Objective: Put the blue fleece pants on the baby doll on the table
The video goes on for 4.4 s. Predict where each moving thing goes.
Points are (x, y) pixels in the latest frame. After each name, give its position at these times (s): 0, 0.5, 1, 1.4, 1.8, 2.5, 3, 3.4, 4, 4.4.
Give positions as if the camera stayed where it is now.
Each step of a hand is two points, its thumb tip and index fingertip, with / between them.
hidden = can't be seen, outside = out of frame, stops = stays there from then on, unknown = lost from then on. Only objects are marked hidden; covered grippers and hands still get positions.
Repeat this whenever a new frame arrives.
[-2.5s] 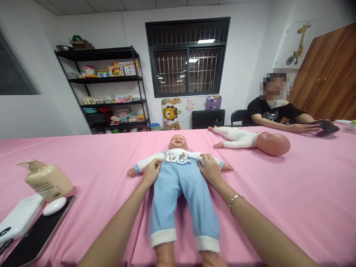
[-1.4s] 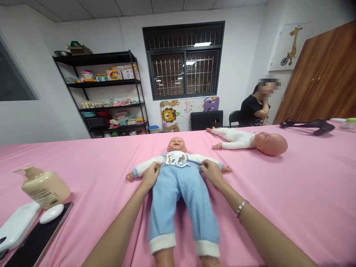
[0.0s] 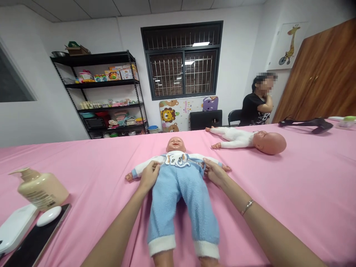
right hand: (202, 159)/(202, 161) (197, 165)/(197, 164) (200, 160)/(200, 166) (196, 165)/(193, 163) (194, 166)/(192, 164) (200, 163)/(197, 160) (201, 168)/(199, 164) (203, 172)/(199, 162) (201, 174)/(195, 166) (199, 172)/(194, 168)

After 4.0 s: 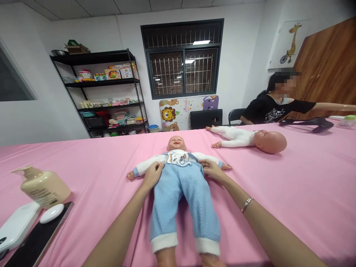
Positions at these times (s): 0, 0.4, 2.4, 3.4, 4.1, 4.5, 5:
left hand: (164, 163)/(163, 170) (167, 165)/(165, 170) (193, 159)/(194, 154) (193, 158)/(191, 140) (195, 164)/(194, 160) (195, 173)/(200, 162) (182, 148)/(180, 144)
right hand: (202, 173)/(196, 164) (200, 170)/(195, 167) (215, 170)/(217, 162) (202, 160)/(200, 149) (198, 159)/(198, 162) (190, 148)/(192, 152) unknown

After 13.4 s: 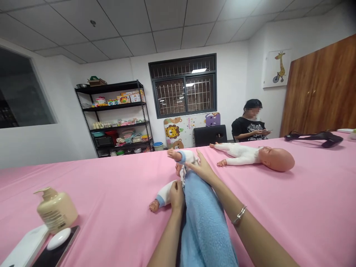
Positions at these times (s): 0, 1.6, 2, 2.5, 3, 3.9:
baby doll in white top with blue cuffs: (196, 188) (188, 191) (189, 191) (189, 192) (187, 193) (189, 193)
blue fleece overall pants: (202, 215) (193, 211) (195, 212) (194, 212) (192, 212) (195, 212)
left hand: (180, 180)/(183, 183) (172, 185)/(171, 188) (156, 182)/(152, 180) (174, 184)/(174, 190) (170, 182)/(171, 185) (172, 186)/(170, 186)
right hand: (187, 163)/(195, 149) (227, 178)/(244, 180) (217, 178)/(220, 177) (204, 177)/(206, 184) (203, 180)/(207, 188) outside

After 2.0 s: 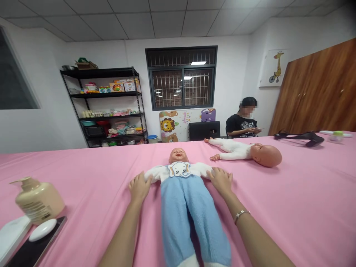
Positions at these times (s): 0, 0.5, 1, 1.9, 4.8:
left hand: (149, 175)/(144, 172) (167, 177)/(167, 183) (163, 175)/(165, 178) (165, 178)/(163, 179) unknown
right hand: (209, 172)/(212, 171) (197, 171)/(199, 178) (196, 174)/(200, 181) outside (196, 175)/(196, 179)

